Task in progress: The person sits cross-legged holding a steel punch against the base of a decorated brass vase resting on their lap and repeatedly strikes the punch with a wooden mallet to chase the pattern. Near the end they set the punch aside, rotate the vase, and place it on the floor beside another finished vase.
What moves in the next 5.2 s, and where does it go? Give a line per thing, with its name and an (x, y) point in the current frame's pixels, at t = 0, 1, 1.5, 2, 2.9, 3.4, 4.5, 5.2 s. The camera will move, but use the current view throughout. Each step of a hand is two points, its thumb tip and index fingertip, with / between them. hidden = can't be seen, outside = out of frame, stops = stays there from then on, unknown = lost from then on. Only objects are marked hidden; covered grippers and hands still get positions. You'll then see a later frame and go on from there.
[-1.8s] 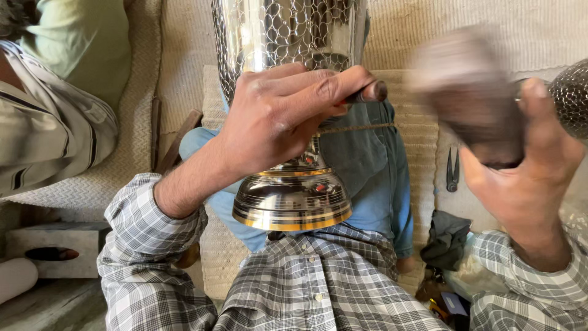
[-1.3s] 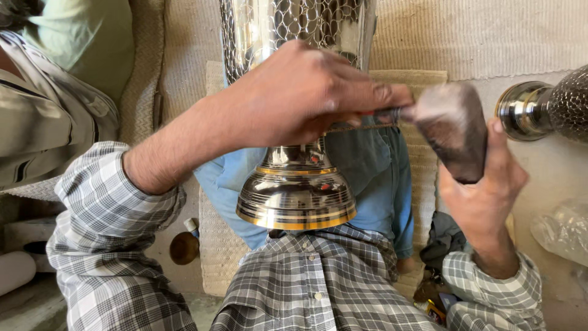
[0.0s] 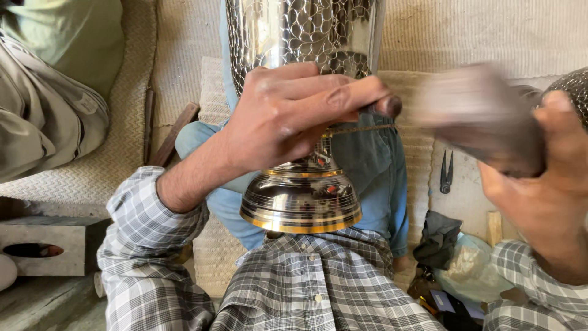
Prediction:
steel punch with red band: (381, 107) (391, 92) (373, 94) (396, 95) (382, 90) (392, 117) (365, 89) (386, 108)
dark wooden mallet bar: (485, 120) (483, 107) (564, 84) (483, 112) (579, 68) (512, 118) outside (513, 127)
left hand: (346, 109)/(380, 89) (363, 110)/(412, 67) (336, 95)/(366, 74) (362, 110)/(409, 72) (342, 99)/(370, 66) (340, 114)/(400, 92) (348, 102)/(359, 69) (362, 110)/(400, 79)
right hand: (500, 145)/(536, 108) (476, 132)/(536, 103) (521, 138)/(534, 116) (483, 149)/(528, 114) (511, 116)/(544, 65) (536, 145)/(572, 110) (528, 115)/(577, 48) (551, 150)/outside

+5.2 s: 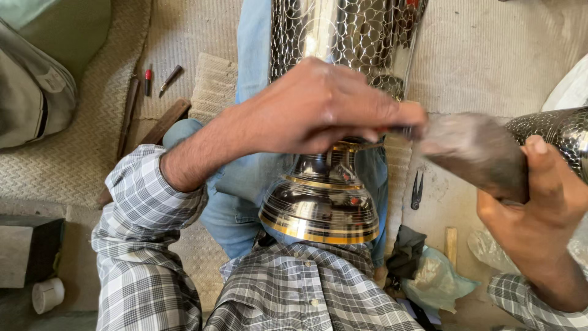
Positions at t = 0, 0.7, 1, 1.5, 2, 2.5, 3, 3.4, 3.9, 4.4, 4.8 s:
steel punch with red band: (397, 131) (392, 108) (373, 112) (404, 137) (408, 129) (359, 112) (397, 137) (393, 110) (374, 119) (348, 112) (373, 115)
dark wooden mallet bar: (480, 156) (555, 101) (495, 104) (571, 158) (576, 152) (473, 105) (532, 147) outside (488, 124) (467, 92) (492, 135)
left hand: (370, 129)/(417, 107) (365, 123)/(390, 92) (351, 120)/(375, 92) (357, 134)/(404, 118) (375, 130)/(417, 108) (355, 122)/(370, 90) (361, 126)/(397, 111) (368, 129)/(400, 93) (361, 127)/(384, 96) (351, 124)/(356, 98) (362, 132)/(385, 97)
right hand: (505, 179)/(546, 152) (505, 153)/(563, 104) (529, 146)/(506, 130) (524, 171)/(542, 142) (542, 174)/(557, 174) (550, 152)/(558, 97) (557, 176)/(573, 112) outside (566, 149)/(576, 123) (569, 136)/(565, 89) (578, 164)/(586, 148)

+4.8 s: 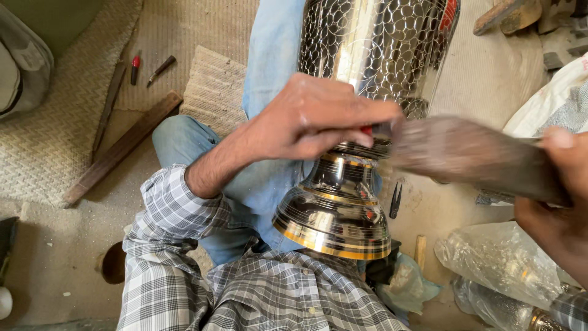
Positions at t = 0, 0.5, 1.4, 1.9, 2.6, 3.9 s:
steel punch with red band: (379, 131) (390, 147) (359, 139) (237, 70) (214, 143) (225, 141)
dark wooden mallet bar: (478, 158) (507, 161) (479, 127) (512, 214) (400, 238) (400, 238)
large decorated brass vase: (369, 74) (369, 74) (369, 74) (369, 74) (369, 74) (335, 94)
left hand: (364, 145)/(394, 115) (357, 145)/(396, 129) (337, 137)/(361, 121) (264, 90)/(259, 63) (226, 151)/(213, 131) (233, 154)/(225, 131)
right hand: (534, 186)/(542, 173) (534, 173)/(542, 165) (523, 169)/(525, 110) (470, 170)/(506, 151) (363, 199)/(367, 184) (347, 180)/(332, 165)

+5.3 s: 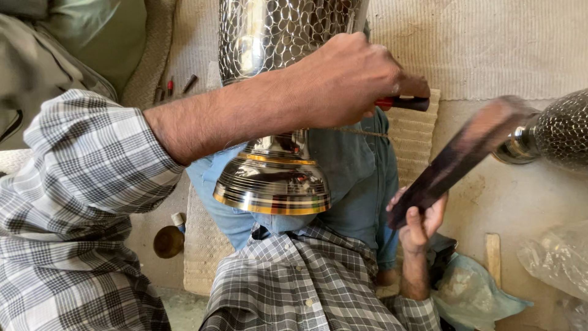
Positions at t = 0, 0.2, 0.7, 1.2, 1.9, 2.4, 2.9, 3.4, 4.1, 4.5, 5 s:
steel punch with red band: (402, 103) (397, 106) (396, 118) (403, 109) (385, 102) (384, 113) (379, 107) (381, 104) (388, 110) (382, 105) (382, 109)
dark wooden mallet bar: (457, 161) (447, 155) (477, 190) (464, 152) (458, 134) (446, 148) (447, 149) (434, 136) (469, 143) (450, 145) (435, 139)
left hand: (375, 84)/(420, 80) (366, 80)/(419, 87) (364, 98)/(418, 101) (370, 100)/(422, 89) (325, 95)/(399, 78) (347, 115)/(399, 93) (348, 113)/(406, 89) (359, 105)/(408, 86) (343, 114)/(399, 89) (349, 110)/(412, 87) (354, 102)/(404, 92)
right hand: (414, 206)/(430, 176) (392, 189)/(424, 165) (413, 191)/(498, 195) (407, 181)/(479, 158) (431, 172)/(488, 141) (414, 180)/(473, 158) (394, 186)/(453, 163) (406, 176)/(458, 145) (418, 174)/(489, 147) (403, 183)/(463, 156) (417, 177)/(484, 153)

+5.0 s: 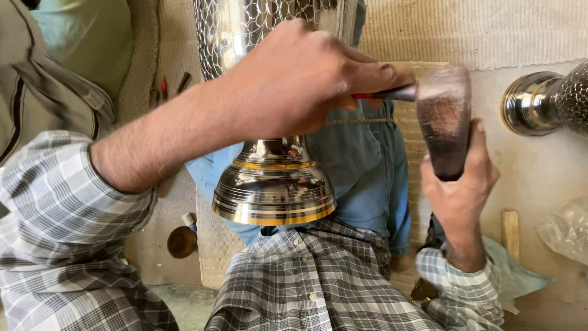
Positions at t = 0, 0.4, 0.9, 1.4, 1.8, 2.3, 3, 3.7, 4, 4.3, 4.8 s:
steel punch with red band: (386, 94) (377, 92) (387, 81) (387, 90) (381, 86) (387, 87) (380, 76) (390, 79) (386, 95) (362, 72) (377, 92)
dark wooden mallet bar: (445, 121) (451, 115) (459, 123) (512, 126) (530, 101) (485, 131) (486, 94) (524, 106) (483, 112) (552, 67) (485, 105)
left hand: (355, 89)/(409, 73) (334, 102)/(387, 65) (348, 93)/(415, 58) (346, 97)/(416, 69) (340, 94)/(383, 62) (347, 105)/(415, 70) (340, 89)/(378, 56) (349, 101)/(414, 52) (360, 106)/(418, 74) (331, 87)/(357, 51) (338, 96)/(373, 73)
right hand: (427, 158)/(500, 129) (453, 146)/(511, 118) (420, 164)/(473, 126) (433, 150)/(524, 114) (465, 143)/(546, 107) (447, 163)/(509, 130) (474, 138)/(557, 93) (467, 151)/(551, 124) (474, 142)/(536, 113) (477, 124)/(538, 76) (492, 137)/(542, 94)

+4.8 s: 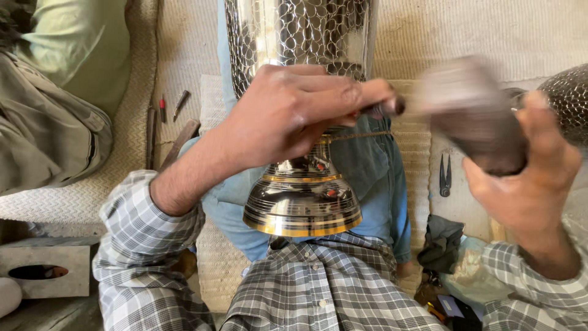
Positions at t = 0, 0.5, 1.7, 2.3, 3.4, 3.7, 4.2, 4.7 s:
steel punch with red band: (384, 108) (380, 99) (383, 97) (360, 91) (388, 90) (361, 90) (378, 113) (392, 100)
dark wooden mallet bar: (473, 118) (534, 115) (578, 137) (484, 81) outside (540, 64) (513, 114) outside
left hand: (346, 112)/(382, 91) (353, 112)/(391, 79) (360, 115)/(393, 76) (340, 106)/(358, 71) (363, 113)/(386, 71) (353, 107)/(354, 72) (366, 124)/(388, 87) (372, 118)/(393, 76)
right hand: (479, 145)/(525, 108) (476, 143)/(543, 106) (509, 137)/(563, 95) (524, 124)/(524, 79) (547, 126)/(575, 118) (548, 114)/(557, 109) (558, 140)/(581, 103) (572, 129)/outside

